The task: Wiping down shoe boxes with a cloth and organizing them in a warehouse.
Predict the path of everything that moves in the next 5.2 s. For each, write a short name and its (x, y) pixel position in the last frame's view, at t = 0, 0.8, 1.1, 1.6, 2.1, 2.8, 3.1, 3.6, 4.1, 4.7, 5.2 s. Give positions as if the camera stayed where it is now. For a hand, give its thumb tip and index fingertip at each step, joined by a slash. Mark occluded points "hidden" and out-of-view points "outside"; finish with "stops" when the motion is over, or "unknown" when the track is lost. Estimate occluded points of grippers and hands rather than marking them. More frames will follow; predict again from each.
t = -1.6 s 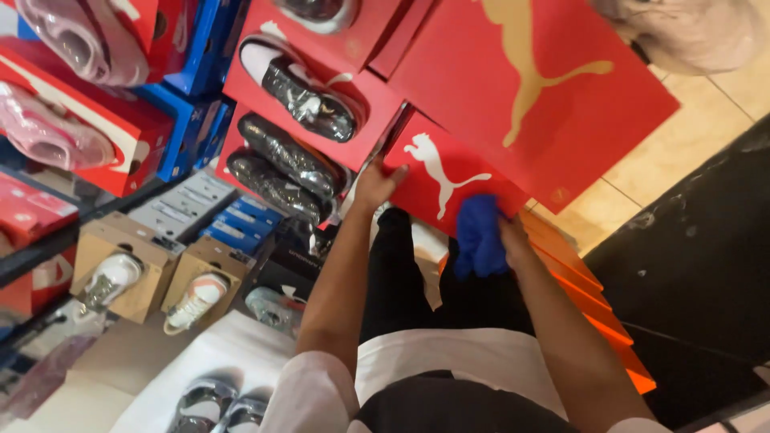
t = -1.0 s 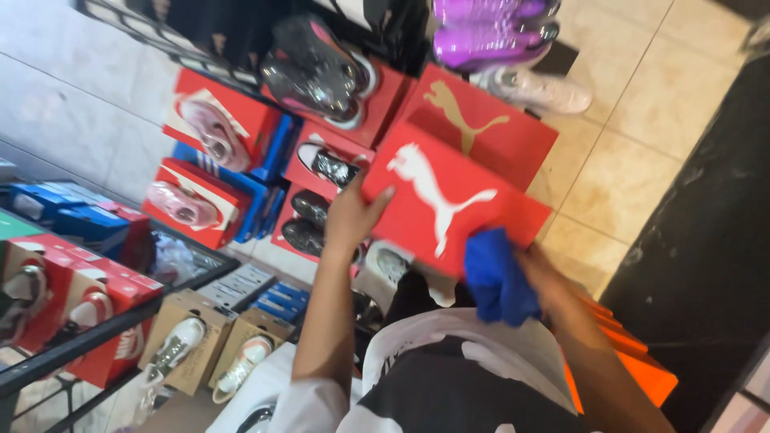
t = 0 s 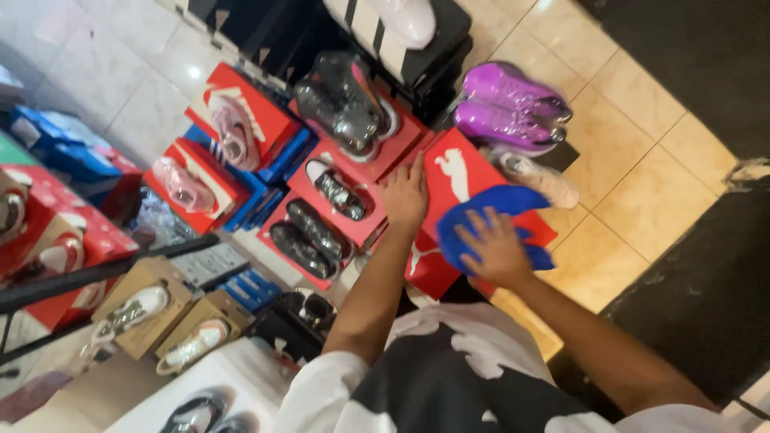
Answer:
blue cleaning cloth: (491, 223) (531, 216) (480, 196) (477, 218) (526, 249) (524, 308) (490, 232) (431, 233) (420, 221) (429, 150) (436, 157)
left hand: (424, 172)/(421, 153) (435, 168)/(425, 150) (434, 170)/(426, 150) (428, 171)/(420, 149) (433, 171)/(422, 150) (436, 168)/(428, 148) (503, 261)/(488, 225) (443, 230)/(423, 224) (424, 215)/(411, 211) (454, 129)/(443, 139) (449, 126)/(437, 138)
right hand: (463, 255)/(457, 226) (518, 220)/(534, 205) (446, 211)/(453, 181) (436, 228)/(444, 202) (532, 229)/(554, 233) (539, 292)/(542, 291) (510, 235)/(475, 232) (473, 208)/(483, 161) (475, 205)/(483, 157) (469, 213)/(480, 165) (469, 211)/(479, 161)

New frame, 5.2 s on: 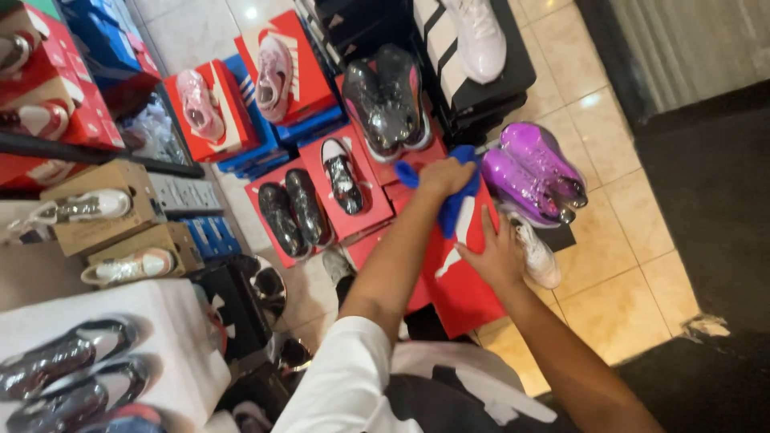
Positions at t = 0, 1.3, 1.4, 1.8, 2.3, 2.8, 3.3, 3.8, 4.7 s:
blue cleaning cloth: (448, 186) (426, 339) (406, 322) (477, 279) (514, 308) (494, 337) (504, 222) (530, 290) (472, 358)
left hand: (472, 164)/(454, 170) (425, 332)/(425, 330) (406, 309)/(399, 313) (469, 281)/(452, 269) (456, 220)/(463, 192) stops
right hand: (456, 248)/(485, 206) (455, 247)/(484, 207) (456, 245)/(485, 205) (460, 291)/(491, 269) (507, 300)/(535, 314) (508, 332)/(512, 331) (496, 195)/(489, 210) (515, 271)/(522, 269) (467, 340)/(481, 340)

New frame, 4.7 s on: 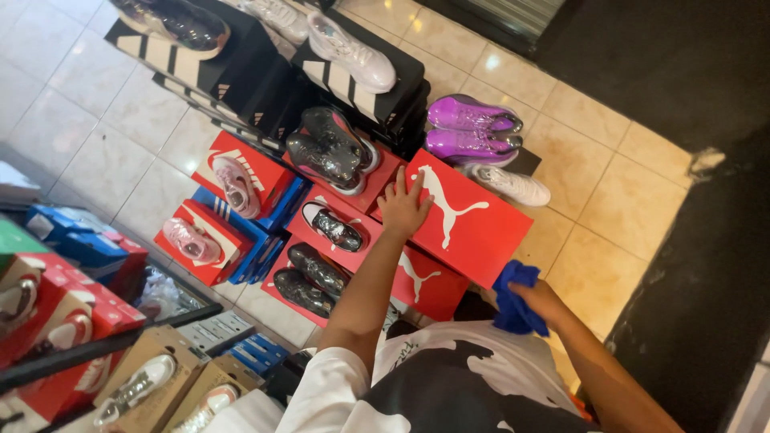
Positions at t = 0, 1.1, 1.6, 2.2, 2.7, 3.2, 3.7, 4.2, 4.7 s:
blue cleaning cloth: (517, 298) (413, 229) (415, 233) (502, 155) (474, 132) (455, 145) (469, 133) (473, 148) (507, 179)
red Puma shoe box with white logo: (460, 216) (460, 216) (460, 216) (473, 188) (473, 179) stops
left hand: (431, 195)/(421, 172) (394, 221)/(399, 221) (399, 229)/(404, 231) (484, 152)/(458, 134) (466, 129)/(446, 118) (449, 142)/(432, 133) (473, 123)/(463, 108) (479, 138)/(469, 127) (531, 167)/(533, 157)
right hand: (502, 286)/(515, 281) (473, 230)/(464, 201) (469, 228)/(460, 198) (568, 206)/(532, 143) (588, 177)/(547, 125) (584, 184)/(542, 129) (585, 183)/(542, 131) (585, 183)/(543, 129) (578, 185)/(544, 129)

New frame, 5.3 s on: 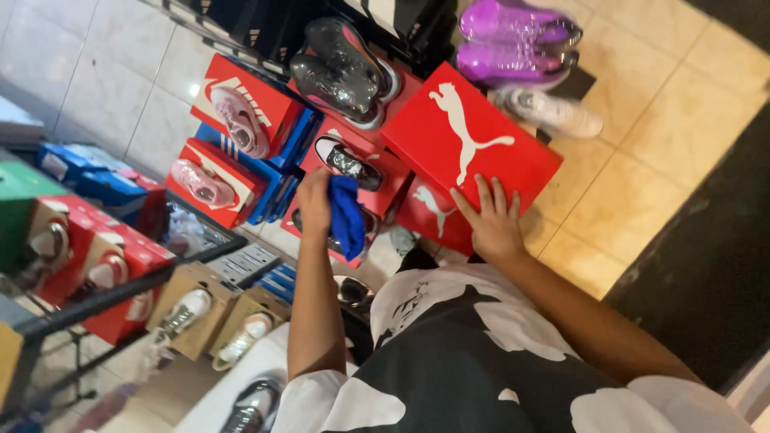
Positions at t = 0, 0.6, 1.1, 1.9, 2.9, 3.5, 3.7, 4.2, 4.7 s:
blue cleaning cloth: (346, 216) (389, 158) (514, 291) (487, 262) (507, 252) (478, 247) (476, 244) (477, 238) (505, 318)
red Puma shoe box with white logo: (472, 147) (478, 156) (634, 285) (541, 254) (547, 254) (560, 249) stops
red Puma shoe box with white logo: (433, 214) (433, 214) (433, 214) (433, 214) (433, 214) (447, 220) (451, 223) (446, 213) (466, 250)
left hand: (327, 173)/(337, 173) (435, 141)/(417, 142) (546, 271)/(541, 255) (499, 250)/(498, 244) (518, 244)/(514, 237) (472, 232)/(470, 227) (448, 207)/(446, 196) (431, 190)/(411, 182) (434, 220)/(409, 190)
right hand: (479, 228)/(452, 190) (517, 188)/(526, 191) (715, 330)/(693, 327) (586, 275)/(583, 275) (560, 261)/(571, 258) (494, 229)/(497, 227) (473, 232)/(480, 229) (478, 231)/(480, 230) (520, 312)/(511, 304)

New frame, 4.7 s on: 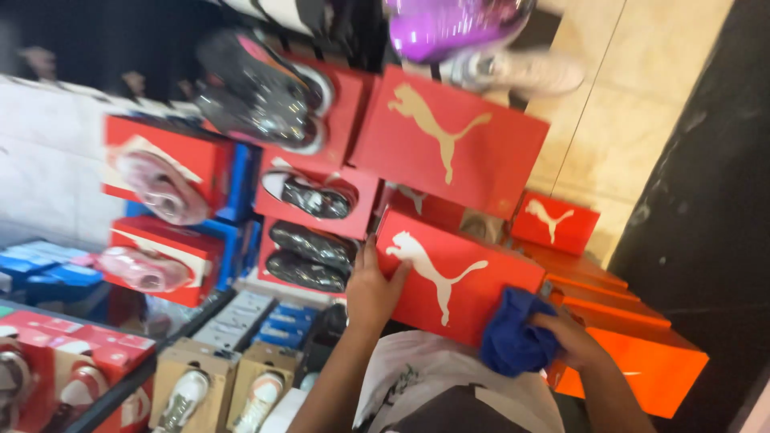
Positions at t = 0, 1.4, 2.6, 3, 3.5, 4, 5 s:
blue cleaning cloth: (520, 331) (465, 101) (472, 89) (540, 105) (516, 124) (409, 120) (426, 164)
red Puma shoe box with white logo: (455, 279) (455, 115) stops
left hand: (408, 265)/(370, 237) (388, 91)/(374, 81) (390, 87)/(374, 79) (383, 84)/(370, 75) (386, 88)/(375, 76) (455, 133)/(444, 89) (411, 162)/(393, 164)
right hand: (534, 322)/(522, 312) (427, 101)/(430, 45) (418, 59)/(426, 52) (521, 91)/(531, 62) (482, 130)/(462, 97) (466, 95)/(482, 42) (451, 135)/(474, 76)

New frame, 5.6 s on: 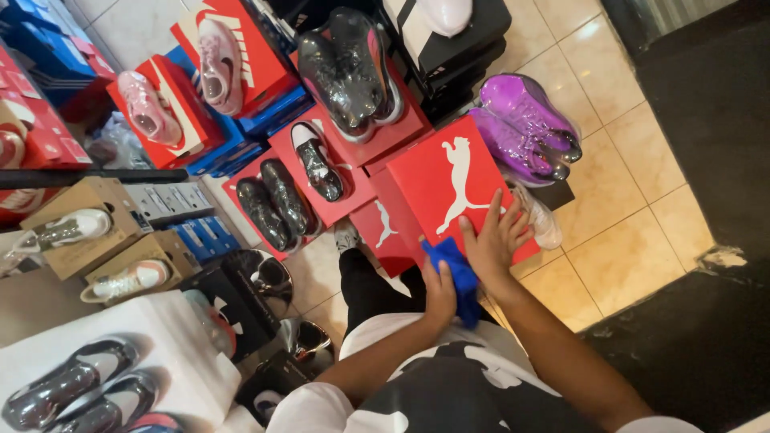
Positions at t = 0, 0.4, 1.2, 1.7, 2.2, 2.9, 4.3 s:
blue cleaning cloth: (455, 277) (449, 234) (512, 274) (454, 291) (395, 214) (509, 214) (571, 258)
red Puma shoe box with white logo: (460, 195) (460, 195) (460, 195) (460, 195) (460, 195) (460, 195) (510, 207)
left hand: (438, 254)/(429, 244) (444, 214)/(440, 199) (450, 157)/(451, 127) (450, 158)/(450, 127) (447, 159)/(449, 127) (441, 172)/(441, 141) (525, 69)/(510, 68)
right hand: (459, 218)/(498, 192) (449, 266)/(477, 210) (532, 266)/(509, 270) (472, 284)/(476, 280) (429, 245)/(430, 236) (502, 193)/(502, 196) (547, 251)/(578, 255)

